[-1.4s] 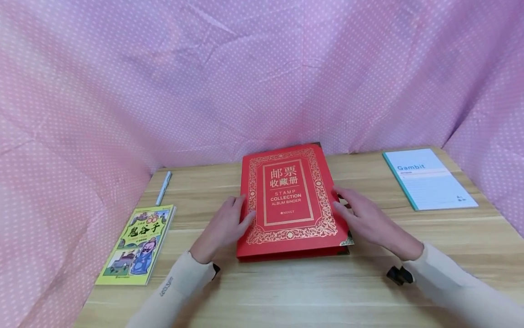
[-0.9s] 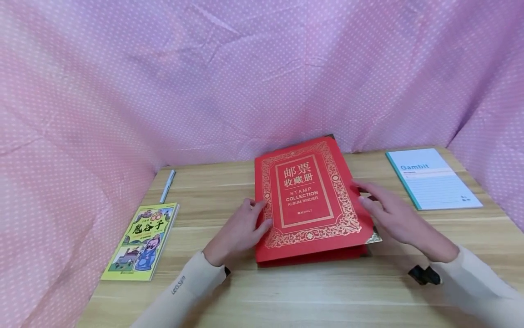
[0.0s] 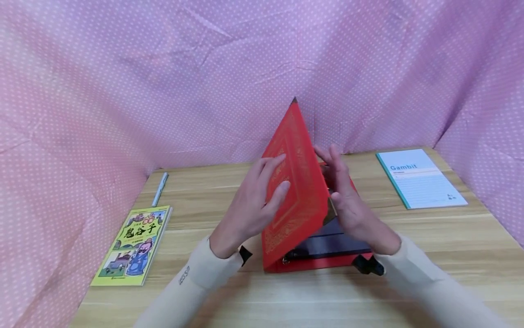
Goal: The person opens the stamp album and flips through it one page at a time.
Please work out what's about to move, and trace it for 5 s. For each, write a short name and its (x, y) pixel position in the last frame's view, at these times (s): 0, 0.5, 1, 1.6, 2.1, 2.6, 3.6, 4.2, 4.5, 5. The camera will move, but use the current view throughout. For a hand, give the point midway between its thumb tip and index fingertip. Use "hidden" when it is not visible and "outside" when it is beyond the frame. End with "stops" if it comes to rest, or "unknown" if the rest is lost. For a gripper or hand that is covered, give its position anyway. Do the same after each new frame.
red stamp album binder: (313, 208) (309, 210) (292, 211) (277, 214) (284, 211) stops
left hand: (286, 171) (263, 158) (205, 167) (162, 203) (186, 236) (194, 240) (205, 243) stops
right hand: (329, 172) (272, 206) (289, 220) (353, 219) (364, 210) (364, 210) (359, 206) (354, 196) (352, 184) (360, 162)

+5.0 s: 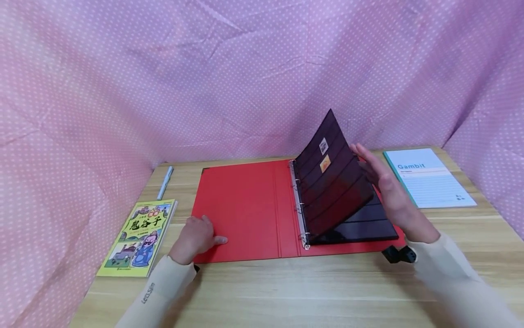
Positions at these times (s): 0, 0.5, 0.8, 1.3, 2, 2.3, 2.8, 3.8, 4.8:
left hand: (210, 239) (210, 238) (209, 237) (211, 184) (249, 213) (248, 213) (240, 212) (230, 219) (230, 219)
right hand: (371, 160) (336, 169) (312, 193) (301, 220) (299, 212) (303, 207) (294, 211) (290, 212) (373, 215)

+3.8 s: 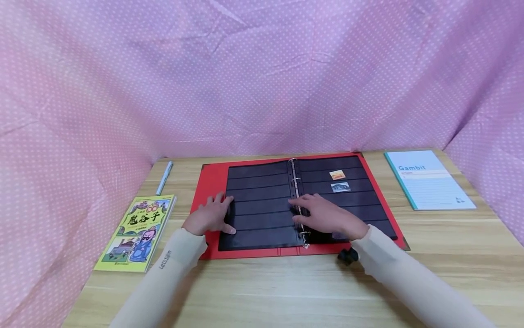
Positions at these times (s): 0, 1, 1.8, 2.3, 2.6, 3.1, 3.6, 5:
right hand: (291, 211) (373, 216) (369, 218) (367, 210) (361, 206) (368, 186) (374, 171) (307, 208)

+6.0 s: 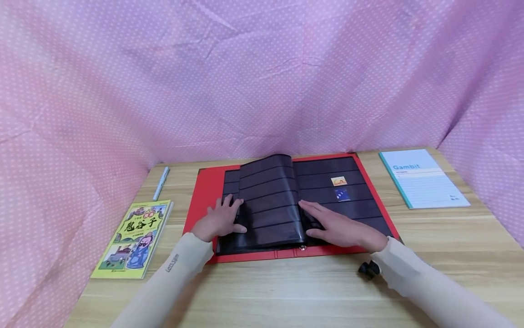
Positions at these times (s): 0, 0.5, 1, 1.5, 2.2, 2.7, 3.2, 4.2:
left hand: (241, 217) (232, 215) (222, 220) stops
right hand: (301, 218) (291, 218) (283, 223) (330, 206) (362, 207) (360, 202) (348, 200) (357, 174)

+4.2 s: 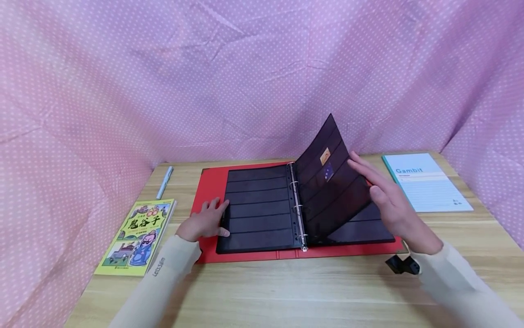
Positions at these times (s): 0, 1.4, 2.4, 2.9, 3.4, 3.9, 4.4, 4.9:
left hand: (225, 220) (222, 206) (232, 214) (229, 212) (227, 220) stops
right hand: (360, 175) (298, 233) (296, 217) (286, 219) (285, 224) (312, 214) (363, 224) (363, 220)

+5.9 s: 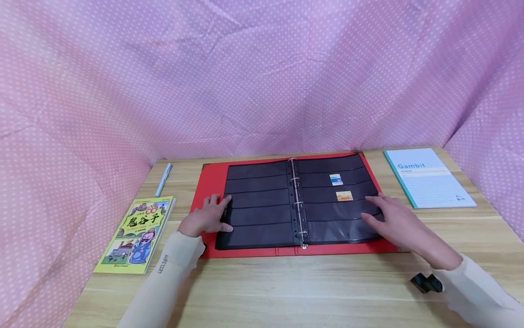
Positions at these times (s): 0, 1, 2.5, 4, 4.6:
left hand: (228, 215) (228, 215) (218, 194) (228, 207) unknown
right hand: (365, 209) (365, 183) (293, 222) (290, 213) (305, 209)

